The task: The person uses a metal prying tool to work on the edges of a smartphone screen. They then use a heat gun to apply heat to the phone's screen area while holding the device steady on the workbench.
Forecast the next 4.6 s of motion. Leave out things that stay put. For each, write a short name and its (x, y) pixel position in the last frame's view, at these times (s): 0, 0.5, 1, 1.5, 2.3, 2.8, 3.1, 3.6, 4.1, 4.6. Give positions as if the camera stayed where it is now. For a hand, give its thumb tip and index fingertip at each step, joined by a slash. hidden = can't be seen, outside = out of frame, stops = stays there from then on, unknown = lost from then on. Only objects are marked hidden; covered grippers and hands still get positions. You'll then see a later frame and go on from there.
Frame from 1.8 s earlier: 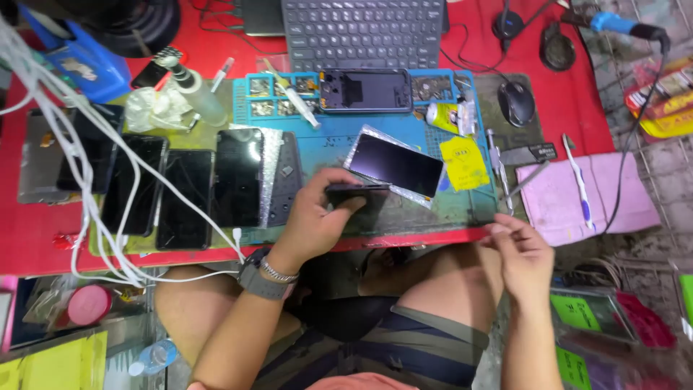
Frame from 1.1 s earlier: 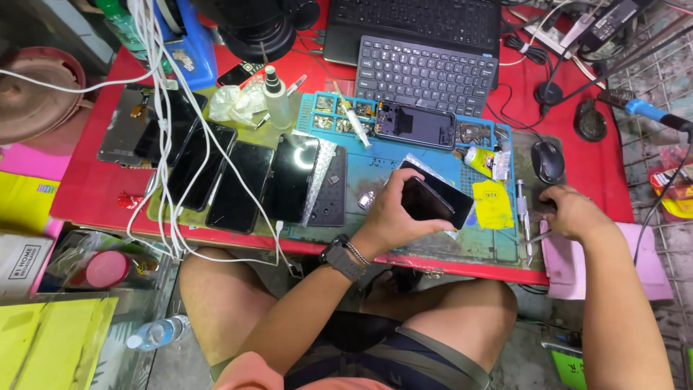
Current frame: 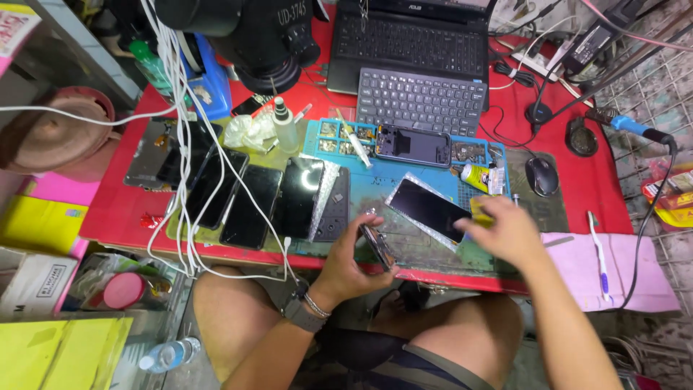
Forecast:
black smartphone with back removed: (376, 248) (372, 271) (368, 266) (416, 240) (424, 234) (430, 237) (433, 239) (435, 239) (433, 237) (431, 233)
flat metal prying tool with black label: (531, 211) (440, 202) (452, 225) (464, 249) (462, 248) (532, 249) (521, 243) (517, 249) (493, 262) (488, 277)
replacement phone screen on bubble wrap: (430, 209) (428, 208) (454, 201) (461, 203) stops
left hand: (397, 274)/(376, 215) (391, 297)/(364, 249) (384, 290)/(357, 242) (432, 262)/(422, 209) (443, 253)/(435, 206) (458, 260)/(445, 203) (461, 261)/(453, 208) (463, 260)/(457, 211) (460, 253)/(454, 210) (452, 248)/(446, 205)
right hand: (462, 223)/(473, 204) (433, 235)/(452, 207) (475, 225)/(484, 209) (480, 274)/(473, 253) (455, 263)/(459, 271) (481, 254)/(479, 258) (474, 251)/(481, 249) (468, 252)/(479, 252) (473, 251)/(477, 253) (465, 251)/(467, 247)

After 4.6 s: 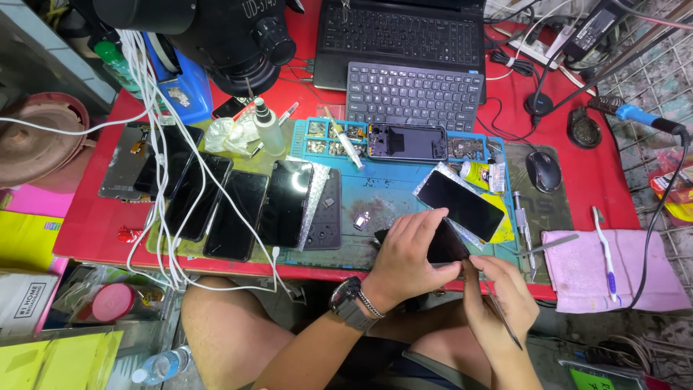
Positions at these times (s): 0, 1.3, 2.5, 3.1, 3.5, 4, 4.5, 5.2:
flat metal prying tool with black label: (499, 309) (450, 307) (432, 299) (463, 285) (491, 261) (480, 271) (433, 290) (478, 229)
left hand: (454, 258)/(446, 211) (469, 268)/(441, 225) (443, 245)/(437, 226) (472, 271)/(438, 228) (466, 260)/(440, 227) (469, 257)/(441, 225) (443, 227)/(442, 226) (484, 275)/(451, 233)
right hand: (468, 260)/(470, 257) (462, 271)/(463, 265) (460, 270)/(461, 267) (457, 268)/(460, 262) (462, 258)/(462, 261) (466, 259)/(463, 256) (466, 266)/(464, 260) (462, 251)/(484, 274)

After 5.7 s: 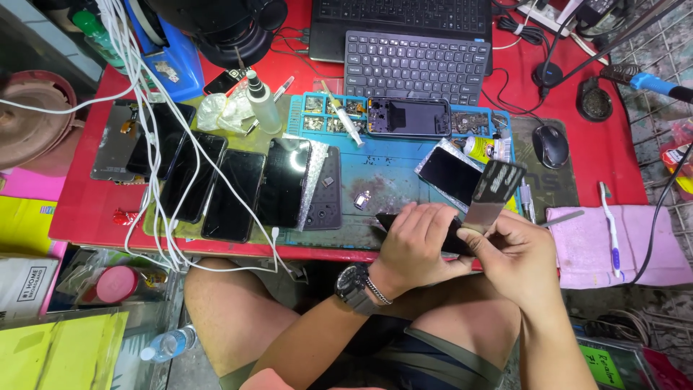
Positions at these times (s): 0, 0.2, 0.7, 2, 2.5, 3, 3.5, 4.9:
black smartphone with back removed: (429, 232) (431, 232) (426, 224) (434, 210) (434, 210) (438, 210) (439, 210) (428, 223)
flat metal prying tool with black label: (492, 196) (491, 194) (437, 221) (492, 191) (442, 222) (429, 224) (434, 227) (430, 212)
left hand: (467, 248)/(456, 212) (467, 248)/(457, 212) (458, 228)/(457, 200) (454, 225)/(437, 179) (459, 223)/(439, 180) (458, 223)/(437, 190) (457, 226)/(436, 198) (463, 215)/(450, 205)
right hand: (459, 228)/(475, 247) (458, 226)/(472, 245) (464, 221)/(462, 221) (474, 221)/(476, 226) (466, 222)/(469, 223) (464, 223)/(466, 223) (469, 221)/(468, 219) (461, 211)/(460, 212)

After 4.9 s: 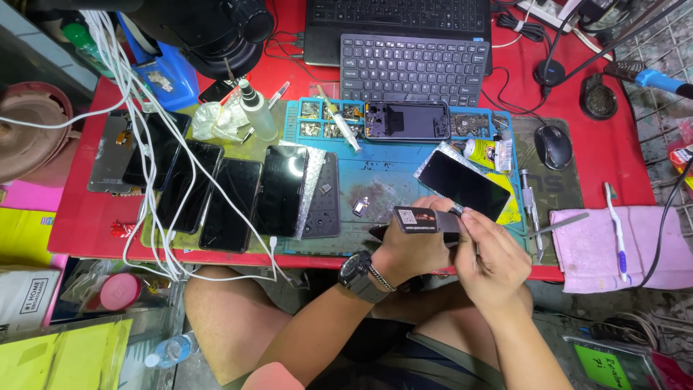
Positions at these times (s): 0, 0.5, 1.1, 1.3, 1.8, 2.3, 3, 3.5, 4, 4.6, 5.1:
black smartphone with back removed: (428, 232) (431, 232) (432, 234) (430, 232) (425, 229) (432, 224) (433, 225) (440, 214) (402, 210) (446, 224) (442, 222)
flat metal prying tool with black label: (429, 221) (458, 208) (464, 199) (461, 196) (443, 211) (454, 185) (481, 178) (598, 198) (515, 222) (510, 258) (558, 238)
left hand: (463, 224)/(450, 213) (463, 232)/(449, 218) (456, 235)/(453, 220) (456, 232)/(453, 216) (454, 229)/(452, 211) (458, 226)/(452, 205) (458, 229)/(456, 207) (445, 217)/(442, 196) (372, 185)/(363, 179) (441, 242)/(419, 193) (461, 250)/(462, 192)
right hand: (460, 220)/(460, 222) (465, 227)/(468, 228) (465, 229)/(466, 230) (465, 226)/(467, 227) (459, 216)/(461, 219) (459, 211)/(463, 213) (473, 213)/(473, 219) (520, 223)/(517, 230) (465, 232)/(469, 230) (488, 223)/(497, 222) (503, 228)/(500, 228)

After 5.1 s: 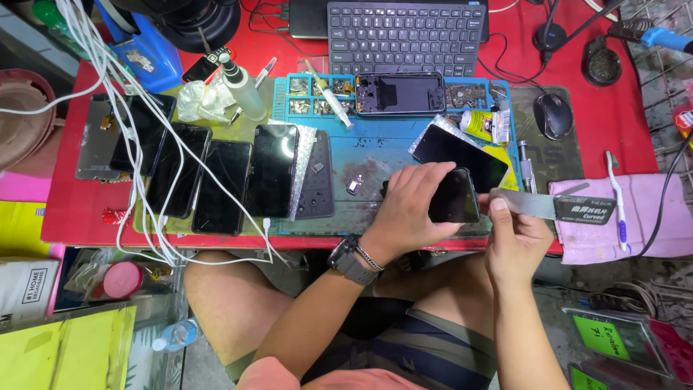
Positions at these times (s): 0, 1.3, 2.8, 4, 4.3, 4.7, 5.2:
flat metal prying tool with black label: (554, 207) (487, 240) (459, 238) (534, 186) (527, 186) (513, 200) (494, 205)
left hand: (455, 223)/(455, 163) (458, 225)/(457, 171) (451, 216)/(438, 169) (453, 212)/(451, 179) (451, 210)/(444, 173) (453, 211)/(447, 171) (454, 215)/(450, 173)
right hand: (498, 199)/(495, 199) (485, 207)/(487, 203) (469, 200)/(476, 193) (479, 197)/(481, 197) (478, 191)/(477, 188) (482, 191)/(478, 191) (479, 187)/(474, 194)

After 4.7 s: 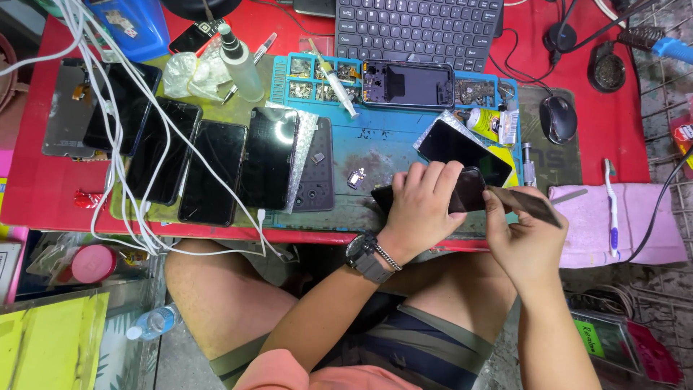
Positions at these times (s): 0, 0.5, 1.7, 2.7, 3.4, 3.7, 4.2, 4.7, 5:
black smartphone with back removed: (433, 195) (432, 197) (445, 216) (417, 209) stops
flat metal prying tool with black label: (524, 205) (504, 208) (637, 129) (513, 234) (505, 232) (502, 231) (495, 229) (497, 233) (499, 239)
left hand: (457, 210)/(456, 170) (457, 214)/(460, 172) (475, 240)/(474, 200) (444, 247)/(464, 194) (444, 249)/(460, 196) stops
right hand: (493, 193)/(488, 193) (489, 188)/(484, 196) (565, 150)/(566, 171) (475, 224)/(475, 220) (469, 220)/(472, 215) (465, 222)/(464, 233) (465, 226)/(467, 239) (462, 218)/(464, 237) (464, 227)/(465, 247)

